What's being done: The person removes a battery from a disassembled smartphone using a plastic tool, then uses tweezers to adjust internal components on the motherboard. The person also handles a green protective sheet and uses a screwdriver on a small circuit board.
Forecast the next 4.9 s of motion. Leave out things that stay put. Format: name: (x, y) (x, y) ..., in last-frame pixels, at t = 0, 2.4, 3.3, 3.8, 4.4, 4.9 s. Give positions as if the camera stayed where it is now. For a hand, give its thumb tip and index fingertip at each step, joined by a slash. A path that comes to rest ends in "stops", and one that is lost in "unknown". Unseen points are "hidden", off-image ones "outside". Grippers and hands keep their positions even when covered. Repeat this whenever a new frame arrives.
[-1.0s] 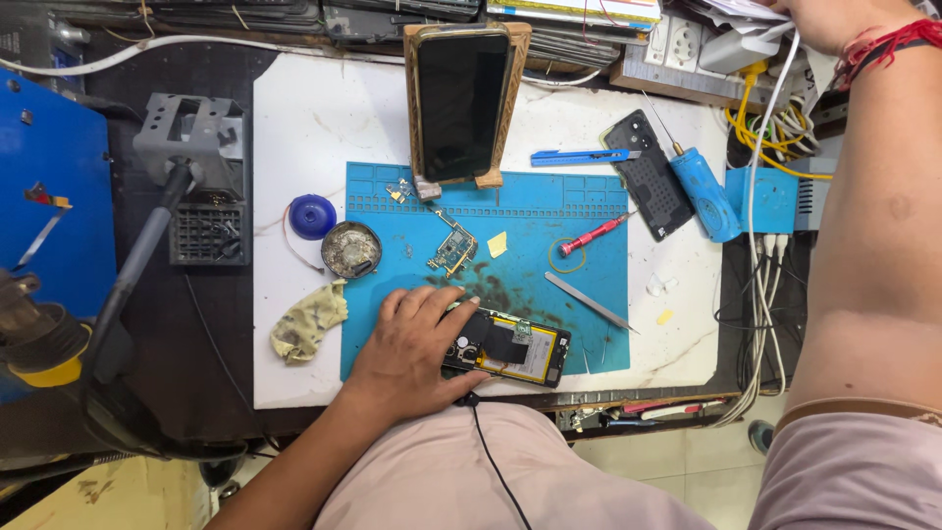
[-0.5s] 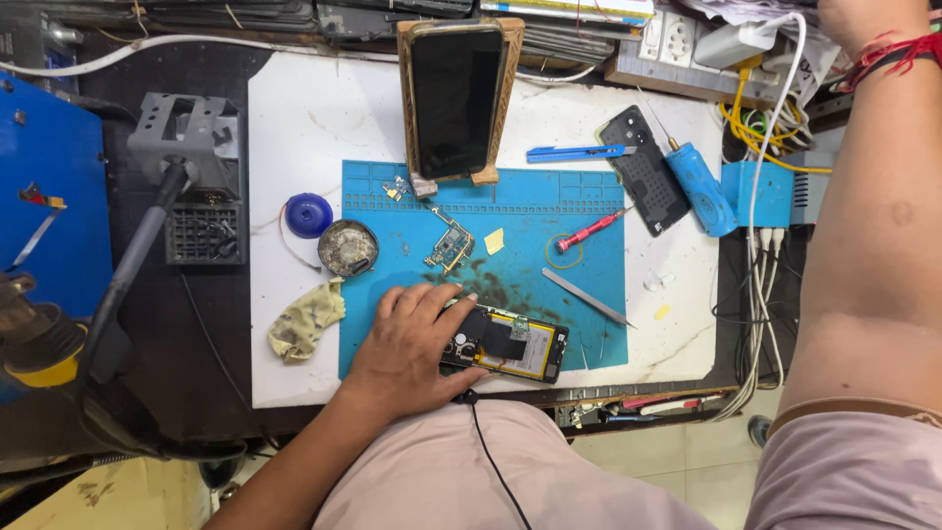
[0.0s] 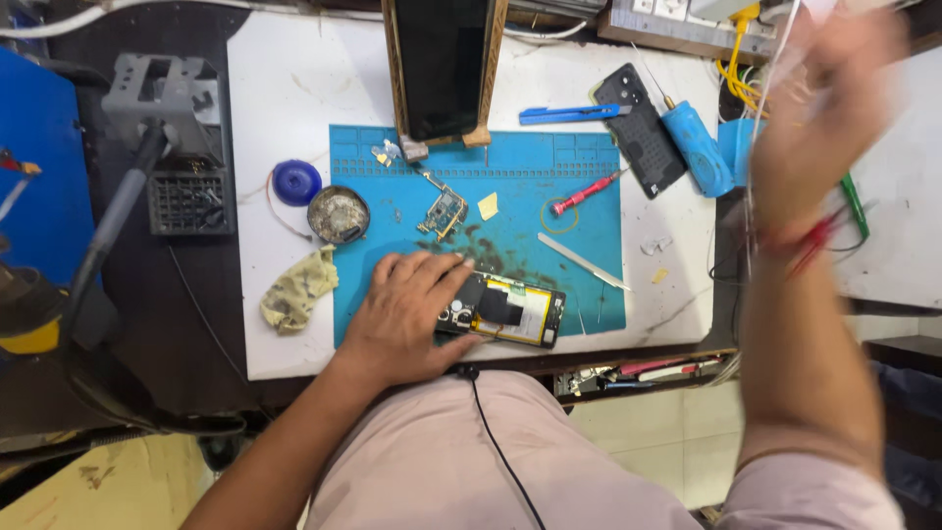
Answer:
opened smartphone: (500, 309) (488, 308) (490, 304) (492, 282) stops
left hand: (476, 340)/(463, 263) (438, 328)/(427, 251) (448, 336)/(454, 252) (450, 317)/(429, 245) (411, 281)/(411, 246) (381, 258)/(371, 230)
right hand: (766, 67)/(793, 38) (912, 183)/(909, 179) (523, 346)/(541, 274) (595, 192)/(620, 165) (609, 144)/(653, 118) (617, 152)/(664, 109)

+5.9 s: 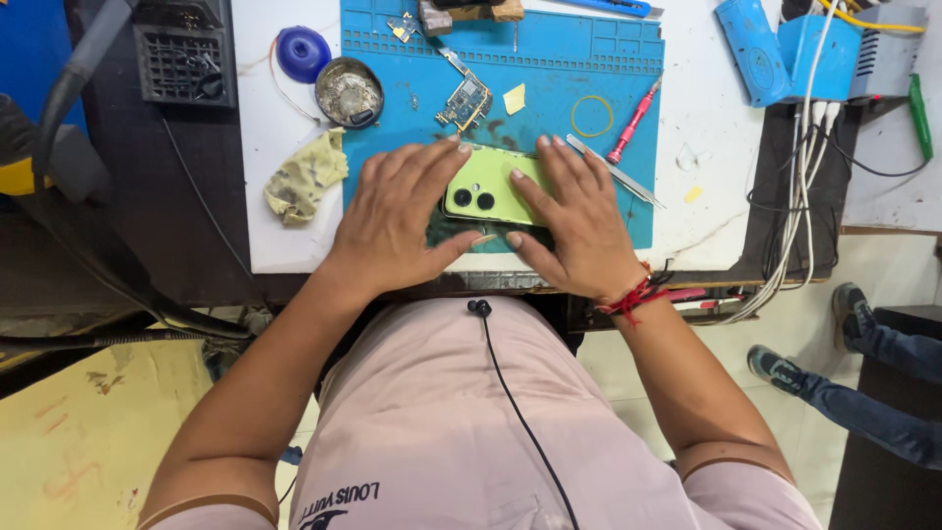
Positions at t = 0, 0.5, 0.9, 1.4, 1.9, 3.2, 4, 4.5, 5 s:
opened smartphone: (508, 191) (509, 191) (506, 191) (512, 191) (516, 187) (511, 179) (551, 185) (553, 155) (559, 165)
green phone back cover with black inside: (508, 187) (505, 186) (502, 188) (515, 188) (516, 179) (524, 174) hidden hidden (559, 157)
yellow rubber band: (592, 116) (592, 116) (592, 116) (584, 123) (538, 200) (586, 195) (640, 124) (584, 61) hidden
left hand: (477, 238)/(463, 146) (464, 231)/(466, 128) (467, 226)/(471, 155) (495, 212)/(473, 160) (507, 219)/(515, 196) (505, 204)/(526, 172) (551, 133)/(573, 131) (529, 124)/(545, 99) (514, 185)/(530, 156)
right hand: (516, 232)/(513, 176) (511, 227)/(506, 172) (511, 239)/(507, 173) (592, 106)/(605, 85) (564, 218)/(555, 209) (567, 211)/(568, 181) (536, 228)/(518, 195) (527, 265)/(528, 191) (654, 184)/(595, 211)

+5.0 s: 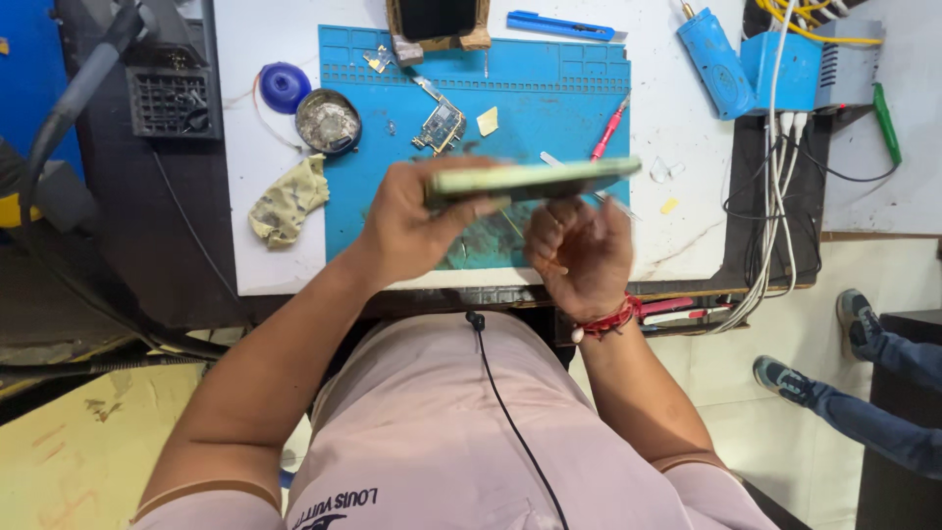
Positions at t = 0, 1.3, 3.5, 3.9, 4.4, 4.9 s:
opened smartphone: (533, 181) (491, 193) hidden hidden hidden hidden
green phone back cover with black inside: (533, 174) (495, 192) hidden hidden hidden hidden
L-shaped circuit board: (440, 125) (440, 125) (440, 125) (445, 123) (457, 181) (455, 181)
red precision screwdriver: (611, 128) (611, 128) (611, 128) (611, 128) (608, 136) (626, 90)
left hand: (491, 202)/(504, 174) (454, 240)/(510, 136) (406, 182)/(383, 155) (451, 170)/(434, 111) (469, 213)/(447, 161) (463, 219)/(453, 164)
right hand: (629, 196)/(574, 225) (653, 236)/(594, 201) unknown

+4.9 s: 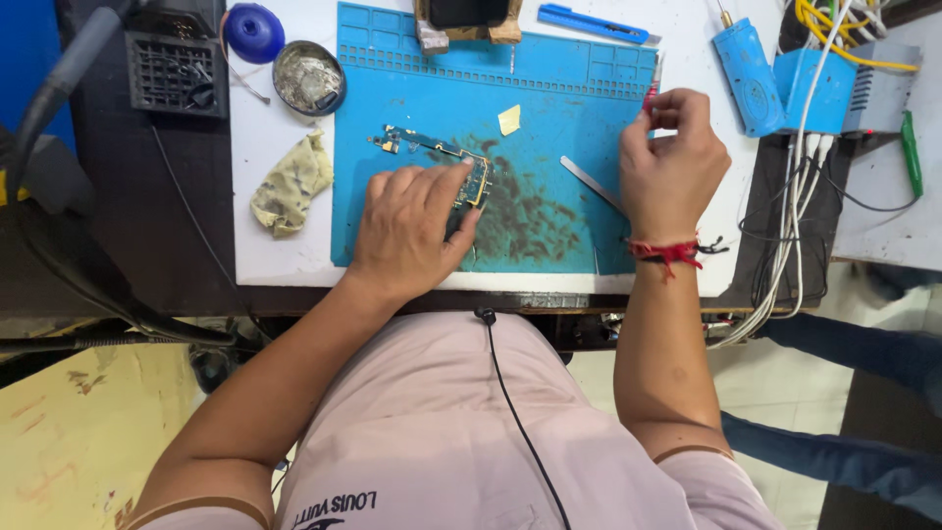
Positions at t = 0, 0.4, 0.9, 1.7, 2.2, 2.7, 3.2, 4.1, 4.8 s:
L-shaped circuit board: (471, 181) (466, 174) (441, 170) (459, 185) (465, 180) stops
red precision screwdriver: (651, 97) (571, 192) (525, 157) (545, 216) (519, 239) (518, 243) (515, 244) (526, 242) (528, 241)
left hand: (472, 217)/(467, 160) (462, 217)/(461, 159) (439, 205)/(424, 155) (457, 219)/(448, 172) (463, 227)/(458, 184) (463, 227)/(459, 184) (463, 227)/(459, 185) (466, 226)/(463, 187) (467, 226)/(467, 189)
right hand: (638, 118)/(652, 104) (543, 194)/(558, 167) (474, 177)/(509, 143) (514, 195)/(523, 182) (488, 224)/(496, 217) (485, 227)/(494, 220) (488, 225)/(496, 219) (498, 217)/(508, 215) (500, 218)/(510, 216)

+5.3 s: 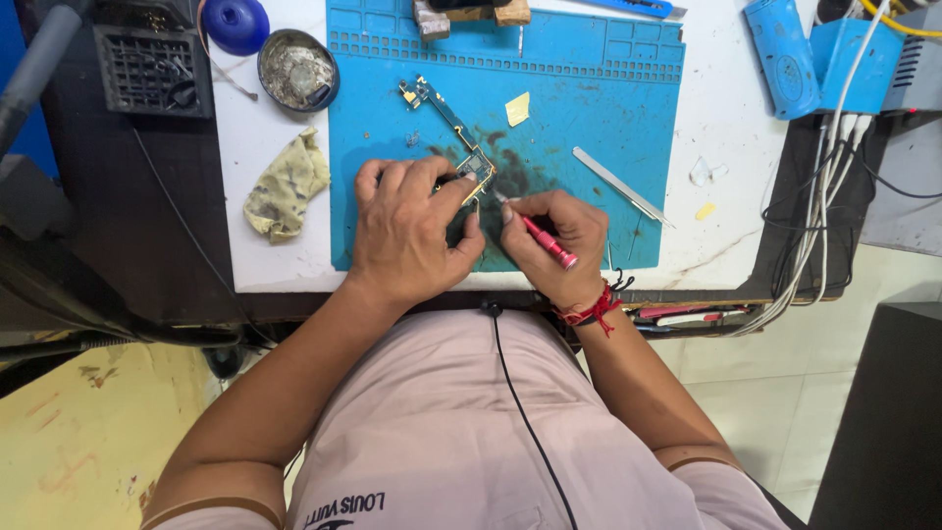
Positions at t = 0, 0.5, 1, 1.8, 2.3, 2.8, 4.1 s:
L-shaped circuit board: (474, 172) (475, 172) (474, 177) (469, 191) (477, 195) stops
red precision screwdriver: (542, 237) (541, 239) (545, 233) (564, 222) (544, 240) stops
left hand: (474, 220)/(474, 181) (474, 219)/(471, 183) (477, 217)/(470, 179) (468, 232)/(470, 163) (489, 232)/(476, 184) stops
right hand: (509, 210)/(517, 208) (511, 211)/(519, 208) (514, 205)/(524, 206) (541, 202)/(546, 188) (515, 215)/(525, 206) stops

